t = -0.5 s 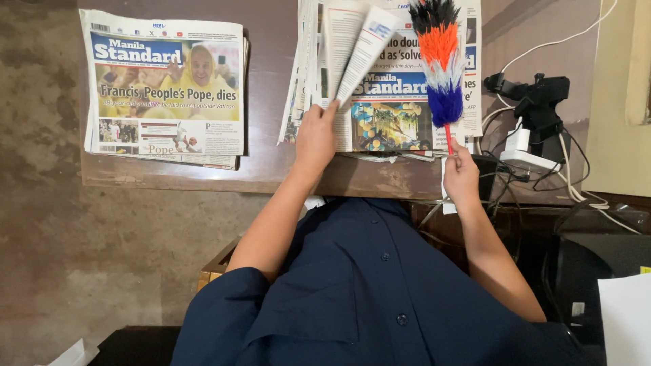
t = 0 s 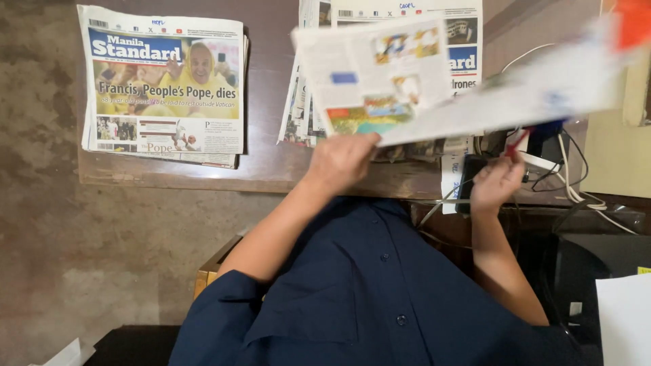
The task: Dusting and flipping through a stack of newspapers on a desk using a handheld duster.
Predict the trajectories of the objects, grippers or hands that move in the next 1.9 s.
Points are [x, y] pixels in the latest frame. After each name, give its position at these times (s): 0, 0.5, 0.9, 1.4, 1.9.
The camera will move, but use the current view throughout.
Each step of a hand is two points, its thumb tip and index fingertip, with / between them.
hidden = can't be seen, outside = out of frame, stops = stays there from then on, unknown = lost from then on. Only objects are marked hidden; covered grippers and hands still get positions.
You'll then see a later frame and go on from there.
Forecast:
multicolored feather duster: [580, 83] [595, 97] [446, 83] [492, 61] [388, 92]
newspaper with colorful painting photo: [437, 97] [435, 74] [383, 68] [390, 87] [381, 98]
left hand: [368, 142]/[375, 136] [314, 26]/[318, 21] [328, 85]/[309, 83] [339, 138]/[320, 118] [321, 125]/[307, 97]
right hand: [508, 158]/[512, 143] [505, 167]/[508, 160] [442, 168]/[442, 158] [478, 147]/[477, 136] [453, 155]/[447, 153]

